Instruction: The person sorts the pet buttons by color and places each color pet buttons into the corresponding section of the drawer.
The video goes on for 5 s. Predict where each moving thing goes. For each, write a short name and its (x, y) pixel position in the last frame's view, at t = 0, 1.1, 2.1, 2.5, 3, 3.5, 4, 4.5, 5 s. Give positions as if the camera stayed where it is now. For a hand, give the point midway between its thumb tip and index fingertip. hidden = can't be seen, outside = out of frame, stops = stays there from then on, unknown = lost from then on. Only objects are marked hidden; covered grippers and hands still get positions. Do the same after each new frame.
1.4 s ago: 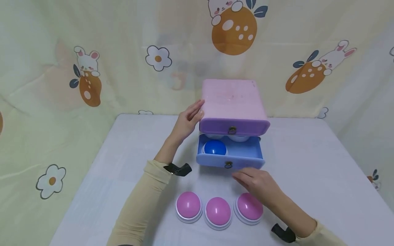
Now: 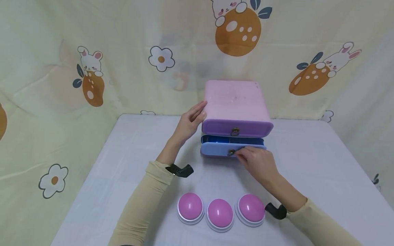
right hand: (242, 154) (241, 147) (237, 158) (234, 157) (233, 161) (238, 159) (237, 160) (236, 157) (243, 156)

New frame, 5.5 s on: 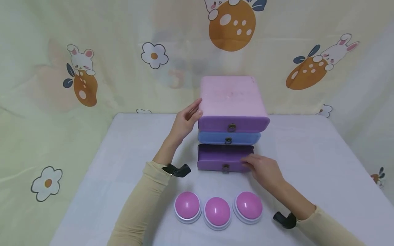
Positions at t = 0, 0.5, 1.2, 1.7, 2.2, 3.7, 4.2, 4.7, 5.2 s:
pink pet button: (248, 206) (248, 206) (248, 207) (248, 207) (246, 204) (216, 157) (218, 159) (219, 158) (213, 152)
right hand: (247, 162) (247, 170) (248, 204) (248, 205) (247, 201) (221, 153) (226, 153) (231, 160) (223, 150)

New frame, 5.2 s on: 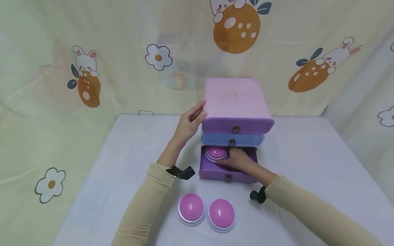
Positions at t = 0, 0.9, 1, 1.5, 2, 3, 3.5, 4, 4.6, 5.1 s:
pink pet button: (222, 215) (222, 215) (222, 215) (222, 215) (245, 169) (237, 157) (238, 155) stops
right hand: (226, 152) (226, 200) (227, 206) (225, 212) (250, 168) (243, 157) (245, 155) (245, 155) (209, 193) (196, 209)

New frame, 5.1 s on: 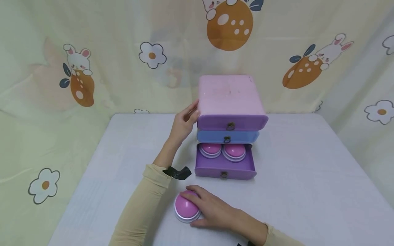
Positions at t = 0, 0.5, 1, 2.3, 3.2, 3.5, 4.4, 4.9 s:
pink pet button: (188, 206) (188, 207) (203, 191) (226, 160) (218, 158) (215, 159) (215, 151) (215, 151)
right hand: (192, 207) (192, 204) (208, 188) (232, 158) (224, 157) (224, 158) (224, 164) (244, 155)

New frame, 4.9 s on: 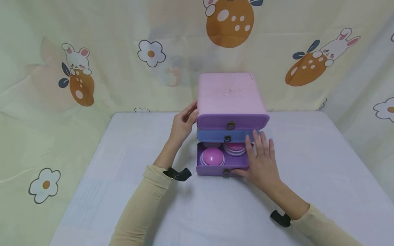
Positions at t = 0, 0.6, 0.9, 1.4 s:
right hand: (245, 155) (248, 146) (248, 146) unknown

